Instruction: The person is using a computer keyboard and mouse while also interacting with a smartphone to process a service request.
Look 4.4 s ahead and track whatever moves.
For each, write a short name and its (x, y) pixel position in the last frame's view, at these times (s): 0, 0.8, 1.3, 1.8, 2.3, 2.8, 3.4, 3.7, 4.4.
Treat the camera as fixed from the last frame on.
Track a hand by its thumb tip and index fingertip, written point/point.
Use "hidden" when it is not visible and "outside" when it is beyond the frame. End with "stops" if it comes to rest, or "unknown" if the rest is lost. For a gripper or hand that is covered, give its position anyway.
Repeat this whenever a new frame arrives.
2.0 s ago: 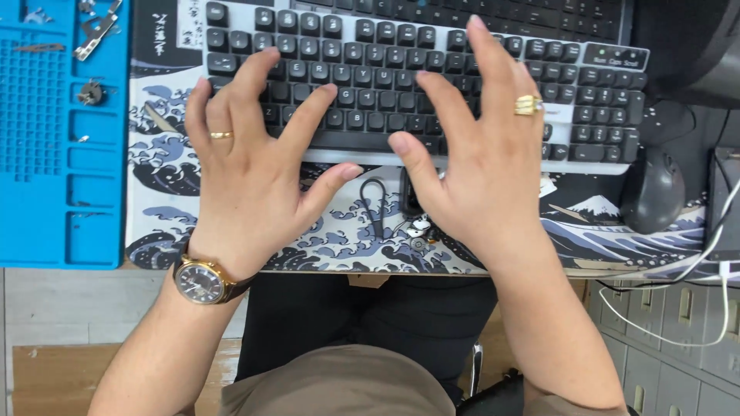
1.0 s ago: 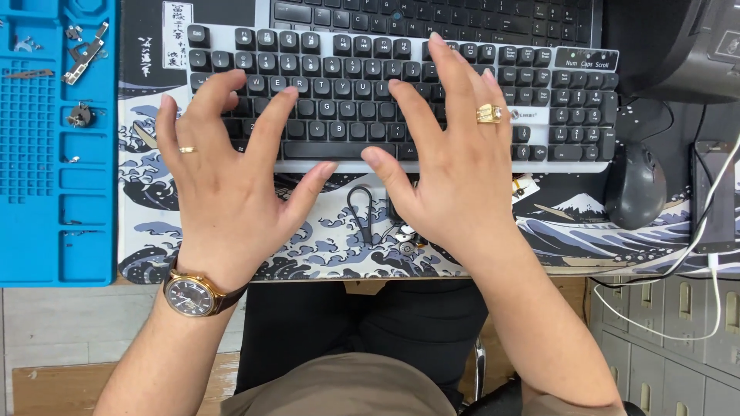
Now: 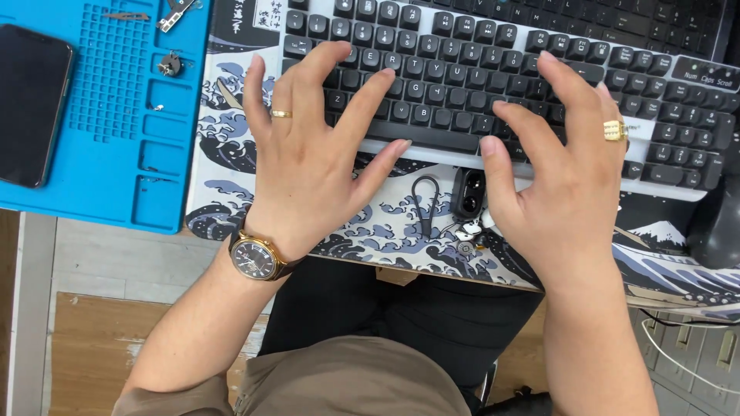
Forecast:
black computer mouse: (719, 225) (719, 225) (719, 225) (729, 209) (717, 218) (735, 228) (727, 221) stops
left hand: (401, 135)/(382, 76) (402, 138)/(378, 76) (401, 141)/(383, 78) (398, 142)/(377, 66) (386, 144)/(364, 66) (395, 139)/(377, 65) stops
right hand: (487, 130)/(493, 106) (420, 159)/(451, 105) outside (701, 214)/outside (695, 214)/(735, 191) (711, 217)/outside stops

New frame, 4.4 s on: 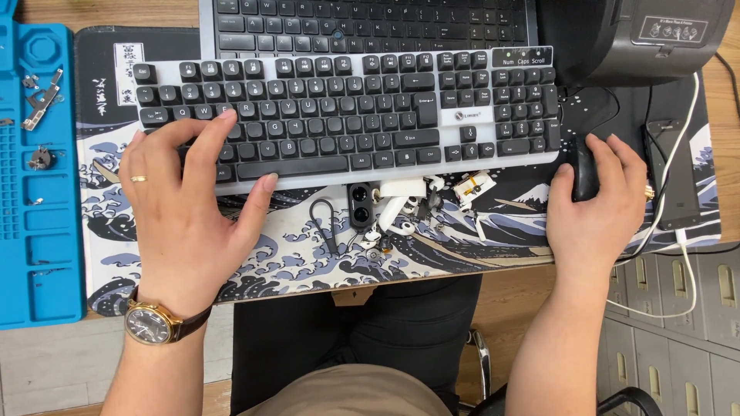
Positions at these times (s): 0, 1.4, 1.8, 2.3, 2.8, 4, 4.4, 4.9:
black computer mouse: (586, 171) (581, 171) (578, 172) (577, 172) (565, 174) (564, 181) (561, 184) (558, 188)
left hand: (268, 174)/(230, 117) (263, 173)/(231, 122) (263, 174)/(231, 123) (264, 174)/(233, 127) (258, 183)/(227, 132) (256, 185)/(229, 136) (258, 186)/(227, 137) (258, 188)/(231, 143)
right hand: (573, 168)/(590, 139) (568, 167)/(588, 138) (562, 166)/(583, 139) (563, 167)/(582, 141) (555, 173)/(571, 144) (553, 173)/(568, 146) (549, 176)/(562, 149) (547, 178)/(559, 151)

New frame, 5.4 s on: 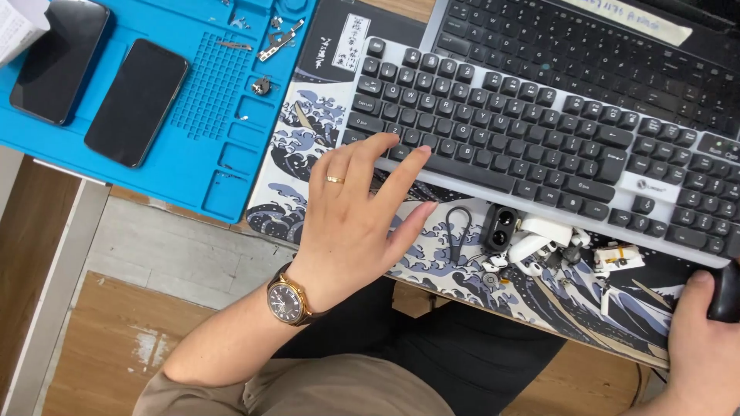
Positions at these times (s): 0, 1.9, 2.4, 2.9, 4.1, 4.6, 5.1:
left hand: (432, 197)/(425, 149) (463, 217)/(438, 143) (464, 212)/(458, 137) (469, 206)/(468, 133) (475, 204)/(463, 136) (465, 192)/(465, 129) (469, 191)/(470, 134)

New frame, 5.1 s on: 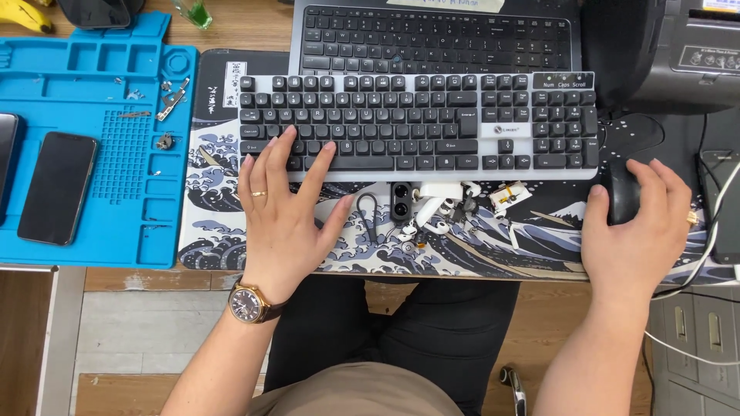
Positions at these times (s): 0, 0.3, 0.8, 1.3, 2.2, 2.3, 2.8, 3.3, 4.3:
black computer mouse: (623, 193) (620, 194) (626, 196) (623, 195) (615, 196) (615, 196) (610, 200) stops

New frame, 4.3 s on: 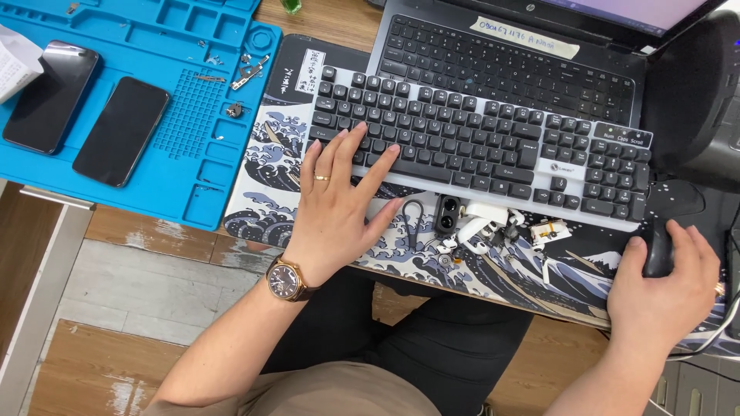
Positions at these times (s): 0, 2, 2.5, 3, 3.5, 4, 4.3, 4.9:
black computer mouse: (658, 248) (694, 262) (694, 262) (694, 262) (694, 262) (694, 262) (694, 262) (678, 253)
black Samsung smartphone: hidden hidden outside outside (443, 229) (443, 187) (446, 193) (422, 193)
white charging cable: (717, 415) (717, 415) (680, 401) (629, 401) (575, 341) (595, 332) (472, 344) (480, 352)
left hand: (401, 198)/(396, 148) (419, 202)/(413, 155) (412, 196)/(406, 149) (429, 233)/(435, 201) (376, 266)/(418, 201) (374, 212)/(417, 172) (384, 214)/(420, 168) (372, 212)/(408, 165)

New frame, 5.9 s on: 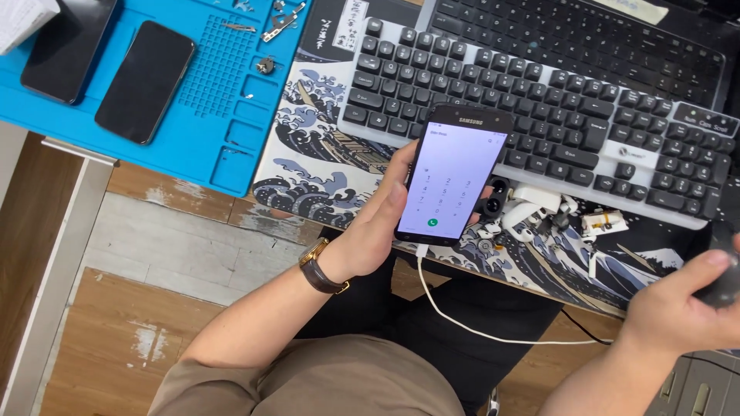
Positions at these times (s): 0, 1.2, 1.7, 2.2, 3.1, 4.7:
black Samsung smartphone: (452, 177) (459, 173) (452, 162) (461, 161) (456, 181) (465, 177)
white charging cable: (499, 339) (460, 315) (477, 300) (477, 285) (463, 314) (463, 311)
left hand: (402, 193)/(443, 140) (397, 190)/(436, 143) (400, 184)/(443, 137) (415, 180)/(446, 142) (418, 196)/(438, 147) (430, 203)/(441, 151)
right hand: (714, 255)/(727, 244) (459, 253)/(479, 197) (643, 264)/(676, 247) (648, 259)/(662, 263) (538, 249)/(543, 232) (501, 239)/(506, 213)

